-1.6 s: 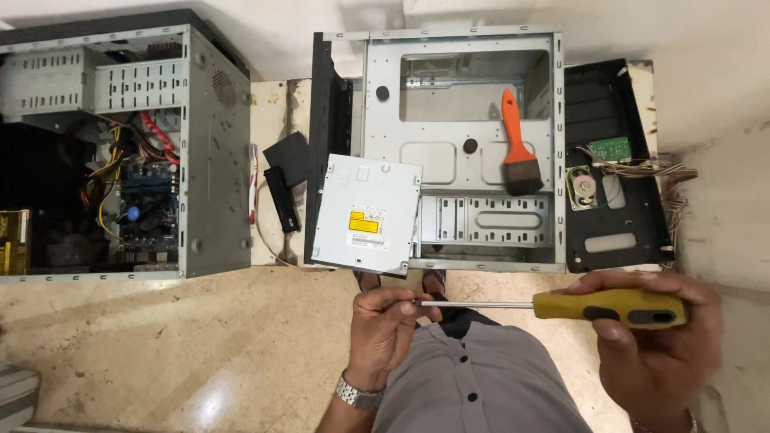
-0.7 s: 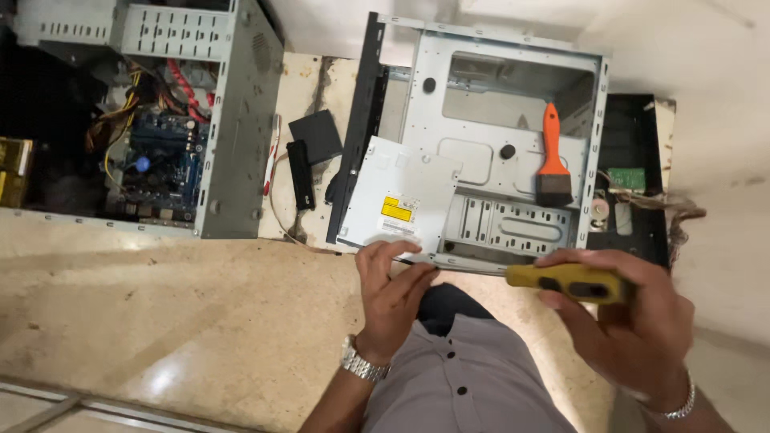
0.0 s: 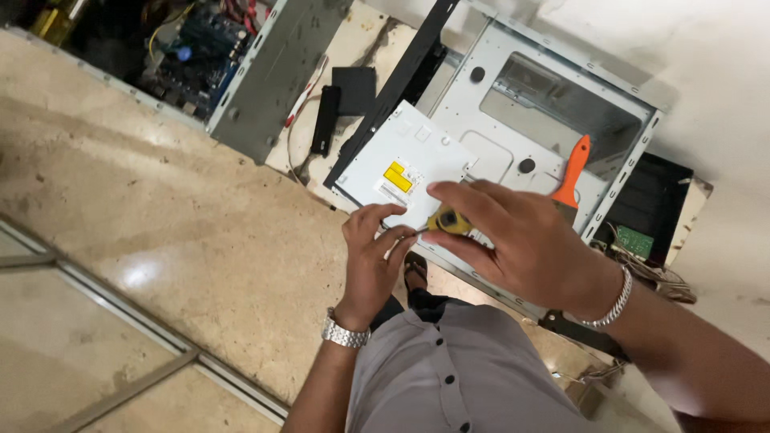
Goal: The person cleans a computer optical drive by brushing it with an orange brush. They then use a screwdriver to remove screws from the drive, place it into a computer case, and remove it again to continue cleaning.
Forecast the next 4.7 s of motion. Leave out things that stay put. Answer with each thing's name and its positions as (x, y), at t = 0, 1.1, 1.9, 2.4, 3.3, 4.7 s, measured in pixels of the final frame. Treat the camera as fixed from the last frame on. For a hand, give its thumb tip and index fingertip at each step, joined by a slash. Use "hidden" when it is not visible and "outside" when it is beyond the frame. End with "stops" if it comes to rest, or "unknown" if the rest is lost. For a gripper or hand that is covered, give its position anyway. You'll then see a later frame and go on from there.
yellow-handled screwdriver: (445, 223) (411, 238) (416, 233) (433, 235) (455, 238) (502, 284)
left hand: (415, 236)/(413, 233) (424, 245)/(415, 218) (437, 241)/(421, 213) (427, 246)/(436, 219) (424, 221)/(427, 207) (347, 169)/(348, 172)
right hand: (430, 244)/(437, 195) (405, 257)/(375, 205) (413, 250)/(391, 212) (414, 261)/(387, 227) (457, 258)/(445, 240) (508, 291)/(514, 284)

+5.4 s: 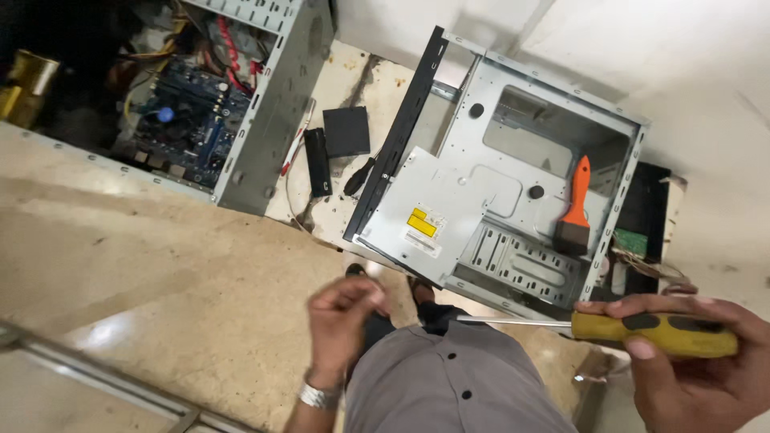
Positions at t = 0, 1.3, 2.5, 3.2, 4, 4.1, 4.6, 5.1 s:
yellow-handled screwdriver: (620, 331) (654, 230) (574, 193) (565, 186) (560, 182) (565, 183) (560, 185) (556, 173)
left hand: (380, 287)/(377, 280) (508, 270)/(511, 255) (493, 203)/(485, 190) (495, 208)/(486, 194) (552, 196)/(527, 182) (546, 196)/(535, 183) (524, 197)/(528, 181) (520, 188)/(527, 169)
right hand: (635, 332)/(698, 308) (647, 231)/(691, 193) (554, 216)/(579, 171) (543, 213)/(561, 159) (529, 206)/(542, 141) (531, 201)/(560, 137) (531, 203)/(548, 157) (535, 192)/(528, 149)

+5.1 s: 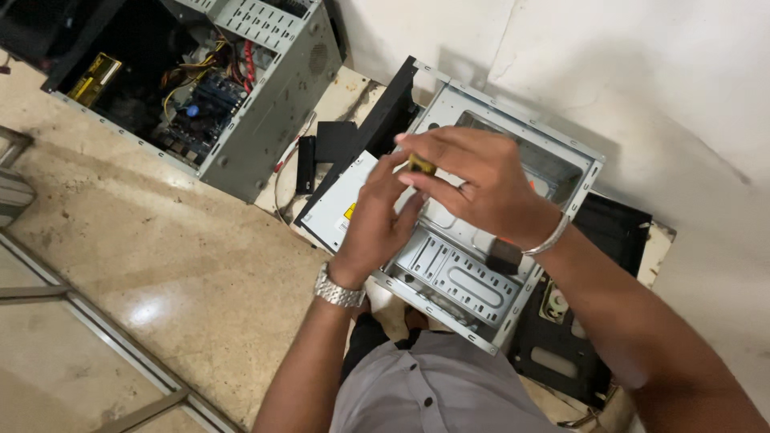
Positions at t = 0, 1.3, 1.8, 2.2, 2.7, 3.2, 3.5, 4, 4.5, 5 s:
yellow-handled screwdriver: (420, 166) (420, 177) (415, 191) (412, 202) (405, 207) (410, 204) (434, 192) (416, 197) (441, 185) (426, 195)
left hand: (426, 190)/(430, 172) (429, 225)/(418, 184) (425, 225)/(418, 181) (426, 229)/(417, 184) (425, 227)/(417, 184) (425, 229)/(418, 185) (425, 228)/(415, 184) (421, 246)/(418, 184) (412, 247)/(416, 186) (410, 251)/(413, 188)
right hand: (403, 181)/(391, 141) (406, 193)/(406, 159) (440, 191)/(443, 195) (453, 179)/(447, 177) (431, 186)/(459, 184) (439, 186)/(458, 191) (438, 193)/(455, 185) (442, 184)/(462, 191) (444, 189)/(468, 193) (458, 193)/(448, 194)

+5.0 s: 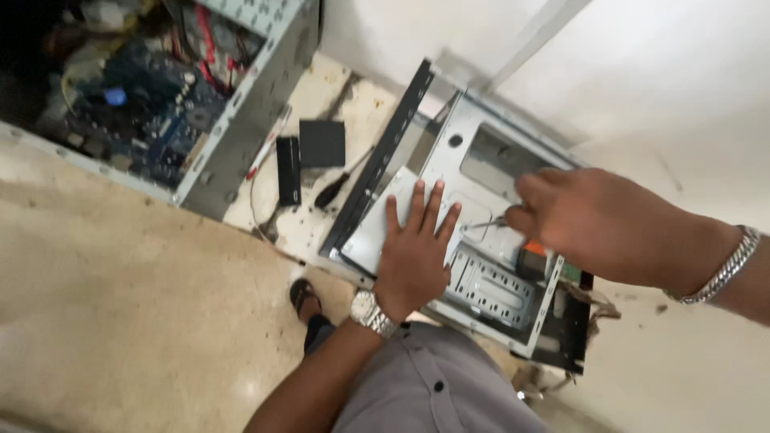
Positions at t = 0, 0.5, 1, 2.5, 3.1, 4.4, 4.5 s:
yellow-handled screwdriver: (503, 221) (517, 221) (515, 224) (519, 222) (562, 225) (513, 370) (516, 371)
left hand: (450, 269)/(461, 207) (452, 270)/(461, 206) (450, 268)/(461, 206) (429, 290)/(433, 222) (308, 201)/(308, 186) (392, 310)/(393, 293) (404, 314)/(408, 302)
right hand: (543, 220)/(531, 220) (525, 218)/(544, 229) (547, 237)/(535, 227) (526, 224)/(550, 223) (557, 236)/(580, 221) (526, 381)/(536, 369) (531, 384)/(539, 372)

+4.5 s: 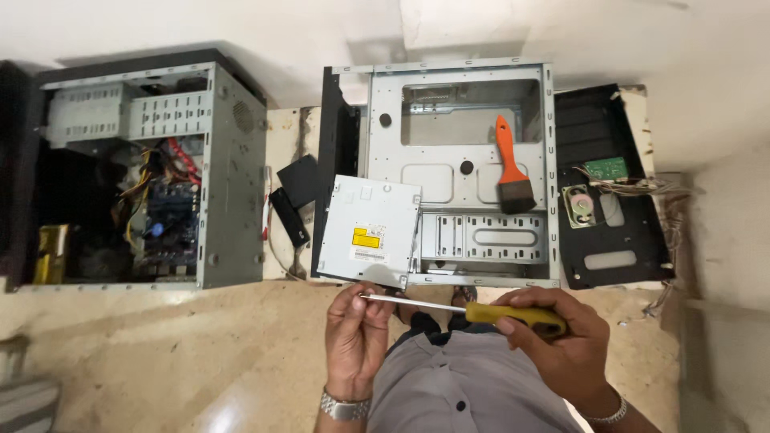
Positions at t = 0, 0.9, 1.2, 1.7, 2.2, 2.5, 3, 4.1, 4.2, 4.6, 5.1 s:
yellow-handled screwdriver: (484, 313) (529, 297) (507, 259) (335, 168) (327, 147) (329, 158) (281, 152) (260, 137) (269, 134) (267, 135) (278, 133)
left hand: (362, 301)/(360, 290) (409, 307)/(404, 301) (392, 297)/(385, 287) (349, 195)/(341, 177) (350, 196)/(339, 170) (347, 195)/(339, 176) (305, 180)/(289, 146) (302, 157)/(303, 129) (304, 157)/(301, 126) (312, 158)/(300, 131) (305, 160)/(307, 142)
right hand: (502, 320)/(510, 305) (542, 304)/(549, 290) (518, 245)/(538, 239) (325, 181)/(342, 156) (311, 159)/(327, 131) (315, 168)/(334, 140) (266, 166)/(270, 123) (254, 152)/(248, 99) (256, 146)/(243, 103) (260, 152)/(239, 102) (267, 149)/(249, 105)

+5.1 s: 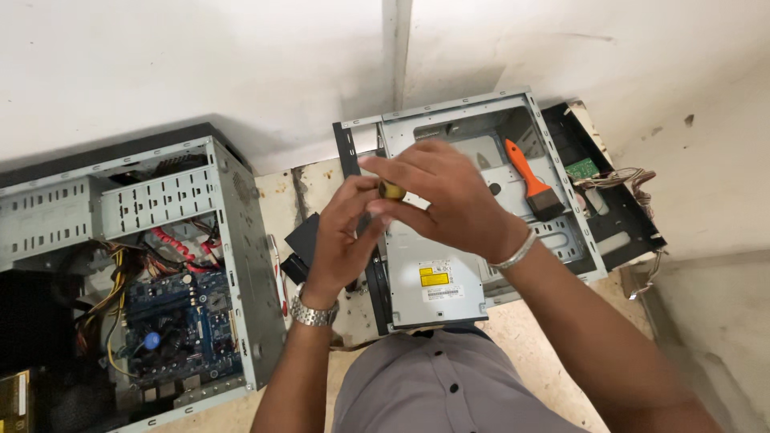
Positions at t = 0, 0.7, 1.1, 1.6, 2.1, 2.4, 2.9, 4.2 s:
yellow-handled screwdriver: (392, 189) (393, 199) (395, 200) (391, 196) (543, 195) (474, 203) stops
silver optical drive with yellow label: (434, 269) (434, 269) (434, 269) (434, 269) (435, 271) (434, 270) (433, 270) (440, 298)
left hand: (393, 213)/(394, 194) (440, 308)/(399, 211) (439, 307)/(399, 213) (440, 310)/(400, 218) (436, 298)/(375, 234) (448, 299)/(389, 257) (453, 356)/(402, 320) (455, 331)/(452, 340)
right hand: (374, 208)/(362, 167) (382, 211)/(364, 181) (392, 209)/(383, 173) (375, 211)/(377, 170) (533, 206)/(573, 203) (478, 222)/(489, 207) (488, 227)/(494, 206) (497, 291)/(497, 287)

